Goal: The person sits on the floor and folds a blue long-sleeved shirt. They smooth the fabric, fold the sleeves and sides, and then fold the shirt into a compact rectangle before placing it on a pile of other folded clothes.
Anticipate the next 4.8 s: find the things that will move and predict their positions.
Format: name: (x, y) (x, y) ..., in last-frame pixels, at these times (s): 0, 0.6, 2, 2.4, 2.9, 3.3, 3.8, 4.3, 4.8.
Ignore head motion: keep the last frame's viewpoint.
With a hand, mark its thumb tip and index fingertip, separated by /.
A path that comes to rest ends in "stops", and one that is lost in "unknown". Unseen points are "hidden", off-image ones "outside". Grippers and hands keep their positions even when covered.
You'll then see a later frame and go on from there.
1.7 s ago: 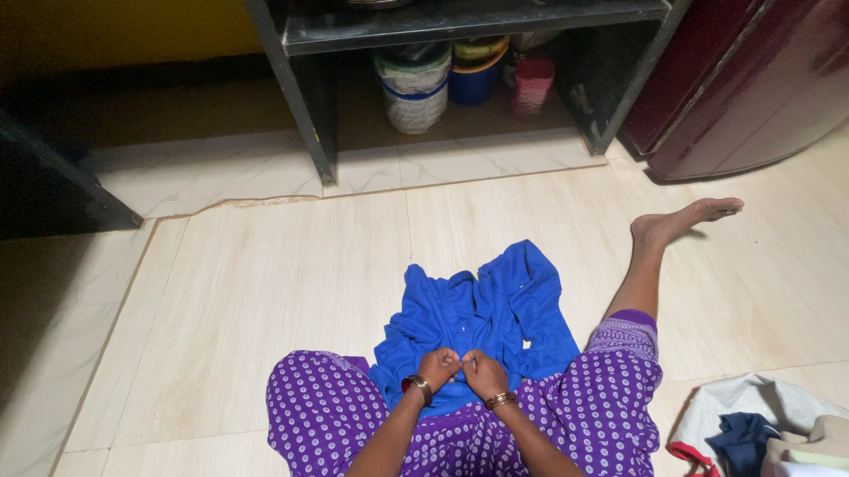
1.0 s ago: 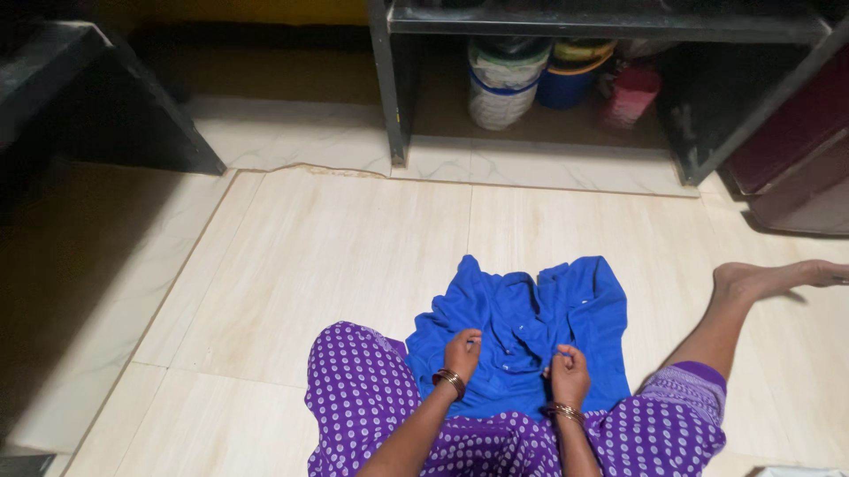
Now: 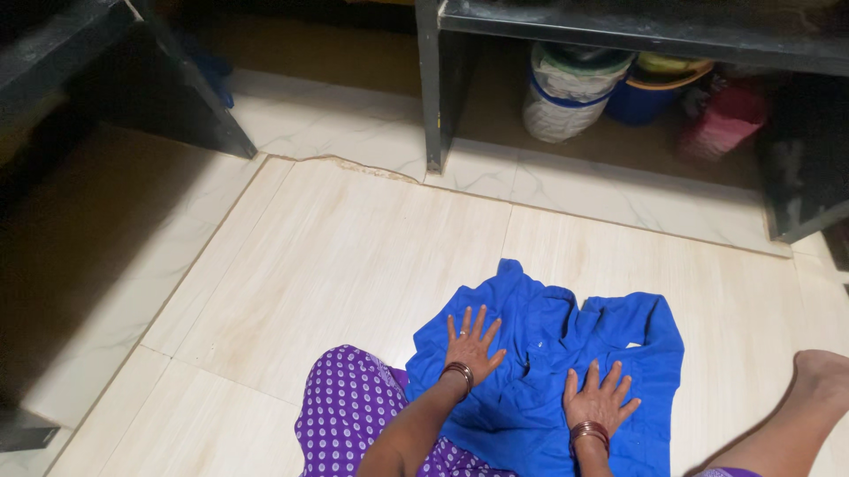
blue long-sleeved shirt: (547, 371) (553, 337) (552, 366) (549, 368) (549, 371) (547, 374) (549, 375) (544, 359) (621, 353)
left hand: (504, 351)/(497, 318) (510, 313)/(502, 283) (501, 352)/(493, 319) (498, 362)/(492, 330) (480, 328)/(448, 297) (488, 349)/(481, 349) (493, 350)/(475, 356) (453, 252)/(451, 264) (411, 179)/(416, 193)
right hand: (571, 371)/(597, 359) (578, 333)/(602, 323) (582, 376)/(605, 359) (581, 388)/(603, 370) (601, 387)/(640, 363) (607, 397)/(629, 381) (609, 407)/(630, 393) (698, 363)/(706, 356) outside

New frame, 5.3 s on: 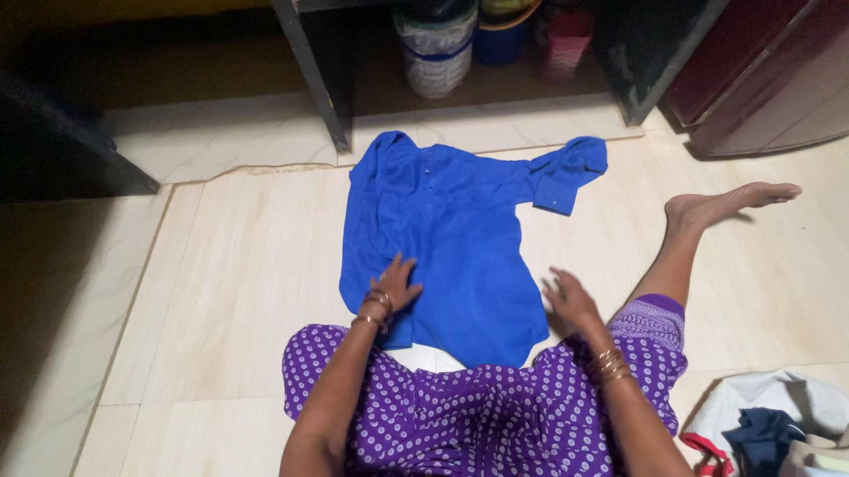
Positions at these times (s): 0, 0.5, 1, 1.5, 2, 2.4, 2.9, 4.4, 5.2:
blue long-sleeved shirt: (448, 238) (430, 247) (443, 246) (445, 246) stops
left hand: (420, 289)/(412, 261) (413, 321)/(408, 294) (398, 311)/(366, 291) (391, 304)/(359, 299) (408, 313)/(398, 317) (382, 299)/(373, 301) (424, 318)/(401, 301) (428, 302)/(417, 300) (405, 306)/(373, 291)
right hand: (540, 288)/(549, 266) (505, 319)/(515, 294) (532, 317)/(537, 310) (529, 314)/(536, 310) (527, 313)/(534, 308) (548, 295)/(554, 292) (553, 295)/(558, 293) (518, 298)/(524, 290) (517, 304)/(522, 296)

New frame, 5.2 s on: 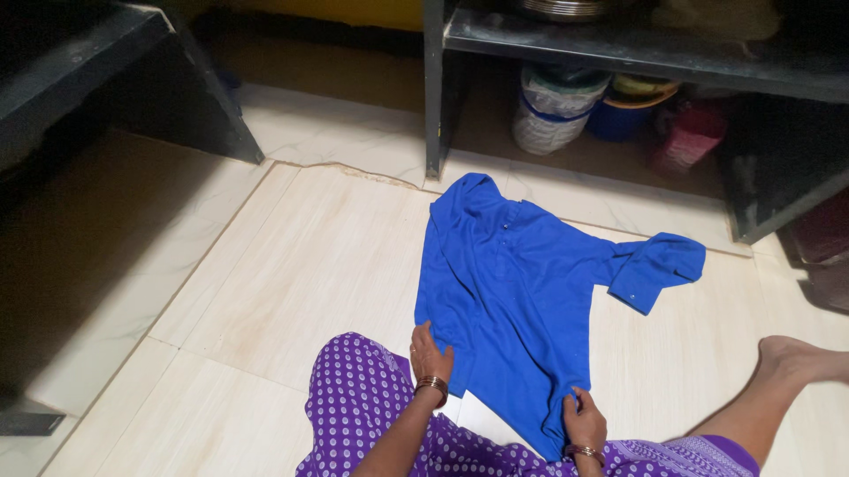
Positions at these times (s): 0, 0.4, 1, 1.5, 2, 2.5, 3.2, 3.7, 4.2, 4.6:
blue long-sleeved shirt: (515, 299) (516, 299) (516, 294) (516, 345) (510, 336) (526, 348) (521, 386) (556, 307) (536, 340) (530, 345)
left hand: (450, 348)/(425, 322) (458, 344)/(453, 348) (455, 309)/(456, 310) (422, 349)/(425, 346) (440, 382)/(440, 369) (460, 355)/(460, 340) (447, 366)/(438, 340) (483, 286)/(480, 253) (499, 381)/(483, 377) (496, 415)/(480, 411)
right hand: (567, 390)/(574, 383) (566, 386)/(575, 379) (589, 372)/(592, 369) (577, 462)/(570, 458) (559, 418)/(563, 408) (591, 408)/(595, 394) (610, 416)/(622, 399) (661, 322)/(682, 304) (567, 439)/(580, 435) (531, 445)/(541, 440)

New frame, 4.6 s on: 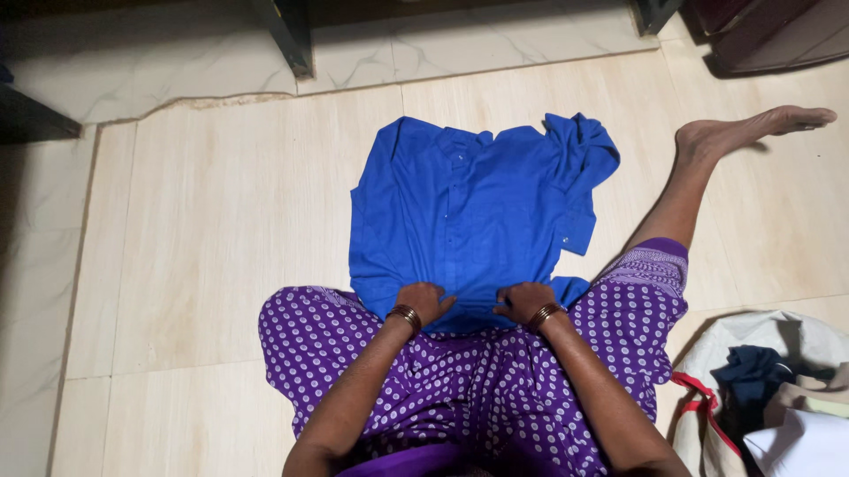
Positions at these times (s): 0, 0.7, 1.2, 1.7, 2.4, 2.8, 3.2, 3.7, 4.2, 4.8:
blue long-sleeved shirt: (467, 220) (473, 234) (477, 247) (483, 249) (487, 255) stops
left hand: (455, 299)/(440, 300) (461, 272)/(455, 267) (449, 271)/(446, 269) (469, 228)/(458, 225) (474, 242)/(466, 239) (461, 257)/(457, 252) (459, 267)/(457, 260) (463, 277)/(461, 273) (463, 282)/(461, 279) (463, 285)/(459, 284)
right hand: (494, 310)/(501, 302) (478, 308)/(479, 296) (483, 317)/(487, 314) (484, 320)/(490, 318) (483, 318)/(491, 320) (477, 289)/(478, 288) (472, 274)/(472, 269) (469, 281)/(475, 271) (470, 281)/(476, 275) (470, 282)/(475, 279)

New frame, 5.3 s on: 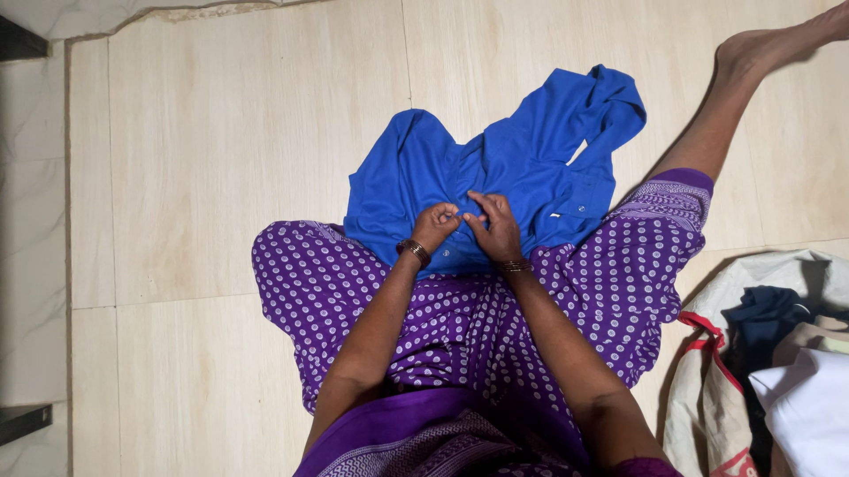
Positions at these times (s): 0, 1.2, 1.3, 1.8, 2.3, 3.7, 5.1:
blue long-sleeved shirt: (480, 188) (476, 197) (477, 197) (481, 195) (470, 190) (465, 101) (464, 157)
left hand: (461, 218)/(459, 215) (458, 229)/(456, 223) (459, 230)/(456, 224) (456, 211)/(454, 206) (411, 175)/(395, 149) (409, 214)/(417, 209) (444, 235)/(440, 226)
right hand: (466, 217)/(473, 197) (470, 232)/(475, 221) (471, 233)/(474, 223) (489, 219)/(493, 210) (524, 171)/(528, 150) (520, 216)/(527, 208) (502, 241)/(508, 238)

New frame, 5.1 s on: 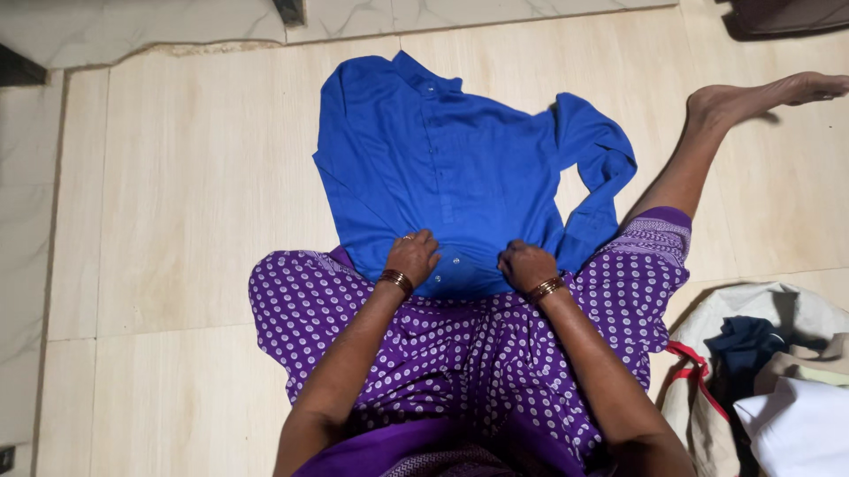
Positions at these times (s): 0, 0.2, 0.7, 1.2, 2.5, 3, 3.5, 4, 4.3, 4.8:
blue long-sleeved shirt: (458, 183) (456, 190) (439, 183) (453, 190) (445, 198) (449, 188) (442, 200) (452, 195) stops
left hand: (439, 258)/(434, 249) (441, 262)/(432, 263) (430, 230)/(429, 237) (430, 228)/(434, 221) (451, 226)/(447, 227) (453, 219)/(453, 220) (447, 221)/(444, 224) stops
right hand: (496, 264)/(501, 261) (487, 277)/(492, 275) (456, 251)/(455, 250) (446, 222)/(453, 213) (454, 224)/(458, 221) (456, 221)/(457, 219) (450, 226)/(454, 225) (454, 229)/(459, 226) stops

